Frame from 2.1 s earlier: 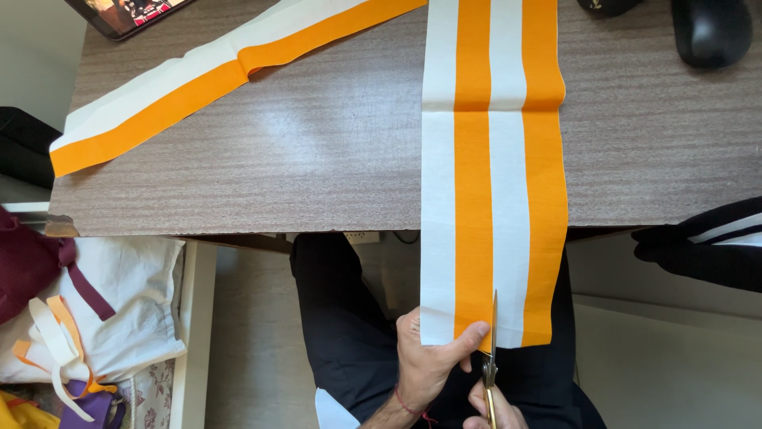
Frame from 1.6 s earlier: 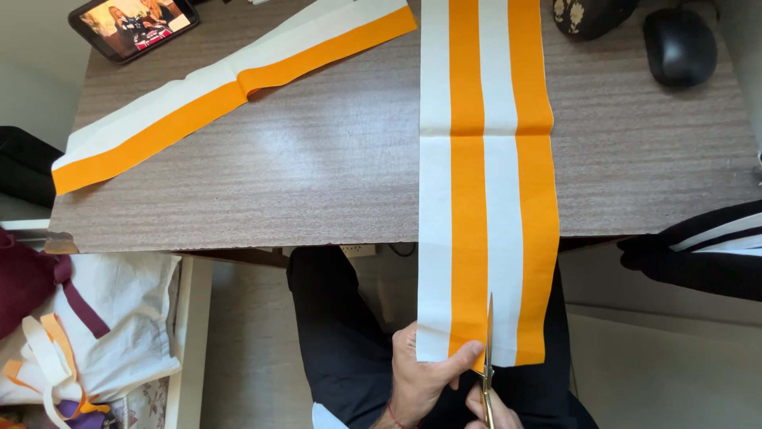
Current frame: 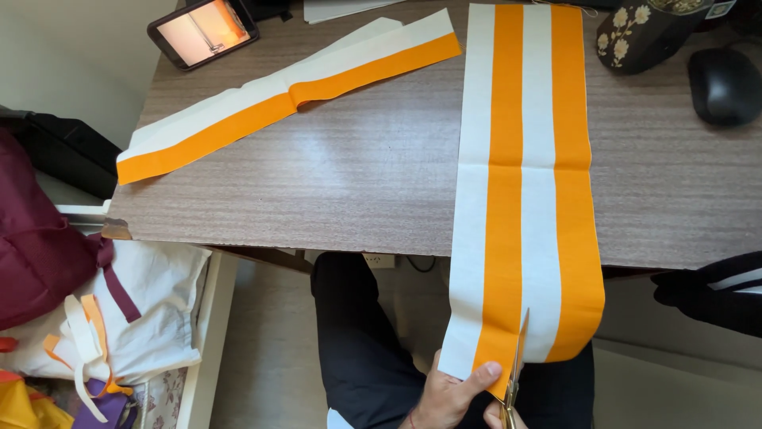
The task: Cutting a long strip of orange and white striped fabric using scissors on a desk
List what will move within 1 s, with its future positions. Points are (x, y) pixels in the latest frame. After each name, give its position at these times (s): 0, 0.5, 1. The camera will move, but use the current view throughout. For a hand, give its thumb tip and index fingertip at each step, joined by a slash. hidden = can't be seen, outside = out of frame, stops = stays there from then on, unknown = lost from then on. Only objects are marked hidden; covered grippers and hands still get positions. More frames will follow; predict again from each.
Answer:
left hand: (496, 365)/(500, 358) (497, 376)/(501, 380) (494, 385)/(500, 393)

